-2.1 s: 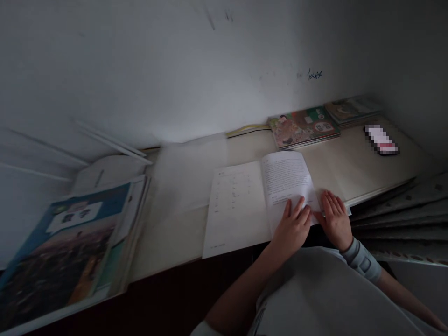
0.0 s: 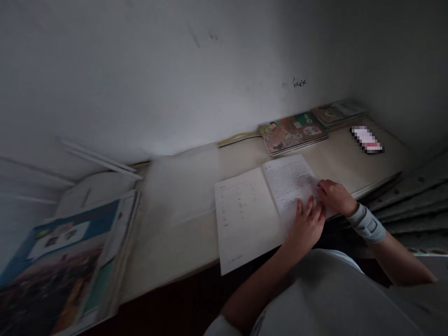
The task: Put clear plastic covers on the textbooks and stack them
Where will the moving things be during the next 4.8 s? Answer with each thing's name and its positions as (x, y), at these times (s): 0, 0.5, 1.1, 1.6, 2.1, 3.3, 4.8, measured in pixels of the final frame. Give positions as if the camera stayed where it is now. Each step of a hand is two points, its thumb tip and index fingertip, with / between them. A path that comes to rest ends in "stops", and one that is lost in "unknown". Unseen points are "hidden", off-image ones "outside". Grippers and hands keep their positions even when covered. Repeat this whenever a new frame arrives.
blue physics textbook: (270, 205) (278, 204) (280, 207) (279, 207) hidden (280, 194) (285, 185)
clear plastic book cover: (311, 187) (316, 180) (321, 182) (317, 180) hidden (297, 149) (286, 136)
left hand: (321, 219)/(324, 208) (327, 222)/(331, 216) (292, 156)/(289, 155) (294, 161)/(292, 161) unknown
right hand: (321, 190)/(318, 189) (318, 179)/(315, 170) (313, 183)/(309, 175) (321, 177)/(319, 168) (324, 175)/(324, 164) (310, 174)/(313, 177) (311, 145)/(311, 144)

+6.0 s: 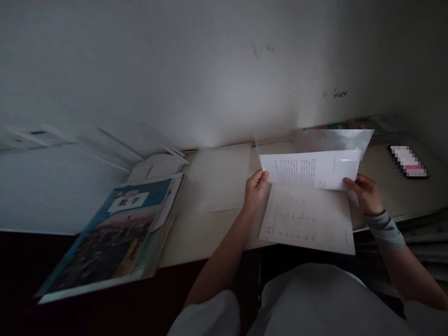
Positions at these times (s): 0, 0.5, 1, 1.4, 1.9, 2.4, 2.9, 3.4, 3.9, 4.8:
blue physics textbook: (308, 194) (311, 191) (311, 192) (319, 191) (318, 194) (318, 190) (319, 190) (315, 193) (317, 196) (315, 190)
left hand: (267, 173)/(269, 181) (278, 183)/(279, 180) (273, 170)/(272, 166) (284, 184)/(285, 186) (275, 165)/(271, 180) (272, 175)/(272, 175) (277, 169)/(279, 174) (276, 172)/(276, 183) (275, 169)/(278, 175) (280, 182)/(280, 188)
right hand: (343, 181)/(345, 181) (346, 167)/(345, 165) (344, 166)/(348, 178) (354, 157)/(351, 167) unknown

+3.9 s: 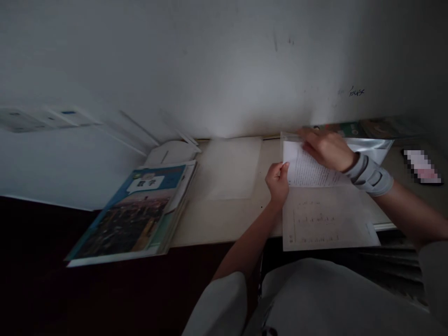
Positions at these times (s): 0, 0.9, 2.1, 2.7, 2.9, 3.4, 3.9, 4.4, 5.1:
blue physics textbook: (326, 192) (324, 186) (320, 188) (312, 184) (312, 186) (317, 184) (321, 188) (315, 193) (316, 185)
clear plastic book cover: (333, 151) (321, 148) (317, 152) (310, 151) (311, 156) (313, 151) (322, 172) (315, 192) (316, 181)
left hand: (286, 163)/(288, 169) (289, 175)/(289, 182) (278, 176)/(278, 184) (275, 171)/(270, 168) (278, 161)/(273, 151) (344, 143)/(340, 140) (289, 177)/(289, 181) (289, 204)/(285, 190) (293, 178)/(285, 182)
right hand: (305, 145)/(295, 134) (364, 167)/(364, 171) (356, 170)/(364, 183) (341, 158)/(346, 168) (336, 158)/(343, 166) (349, 151)/(347, 158) (373, 145)/(370, 151) (325, 213)/(324, 194) (327, 191)/(329, 165)

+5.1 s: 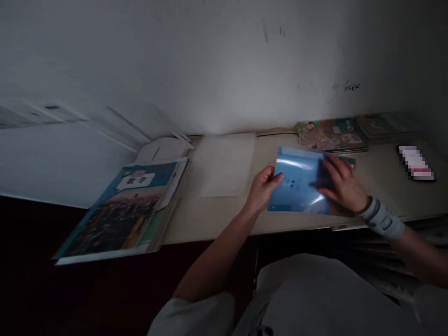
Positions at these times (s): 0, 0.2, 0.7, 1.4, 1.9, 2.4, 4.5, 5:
blue physics textbook: (308, 183) (303, 170) (291, 146) (303, 178) (308, 196) (304, 196) (320, 199) (323, 197)
clear plastic book cover: (308, 179) (303, 166) (291, 141) (293, 174) (306, 176) (304, 196) (320, 199) (304, 208)
left hand: (284, 176)/(276, 180) (273, 170)/(267, 174) (252, 183)/(243, 151) (282, 159)/(280, 169) (315, 152)/(313, 160) (323, 228)/(329, 232) (306, 224)/(297, 195) (320, 220)/(311, 196)
right hand: (319, 189)/(321, 163) (319, 162)/(318, 147) (324, 141)/(337, 138) (319, 172)/(321, 169) (324, 178)/(304, 175) (323, 206)/(312, 200) unknown

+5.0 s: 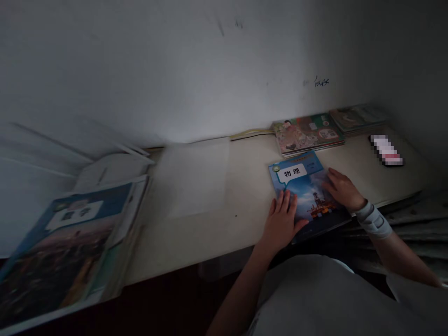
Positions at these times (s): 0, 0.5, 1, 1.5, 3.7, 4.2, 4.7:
blue physics textbook: (308, 196) (299, 201) (304, 201) (293, 206) (296, 196) (301, 194) (308, 194)
clear plastic book cover: (290, 210) (258, 227) (243, 234) (246, 233) (270, 193) (300, 182) (316, 190)
left hand: (307, 221)/(295, 197) (272, 200)/(279, 197) (258, 214)/(243, 201) (249, 218)/(234, 202) unknown
right hand: (322, 184)/(322, 175) (278, 206)/(269, 195) (260, 177)/(261, 176) (244, 178)/(246, 178) (279, 160)/(271, 159) unknown

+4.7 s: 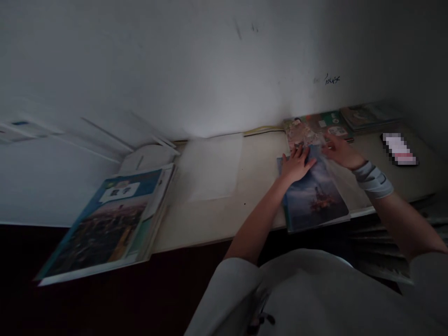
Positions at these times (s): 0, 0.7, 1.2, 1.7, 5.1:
blue physics textbook: (313, 189) (313, 191) (313, 190) (315, 190) (283, 172)
clear plastic book cover: (321, 187) (321, 183) (320, 183) (321, 185) (283, 166)
right hand: (323, 150)/(321, 140) (318, 163)/(318, 161) (315, 159)/(324, 167) (324, 154)/(330, 161) unknown

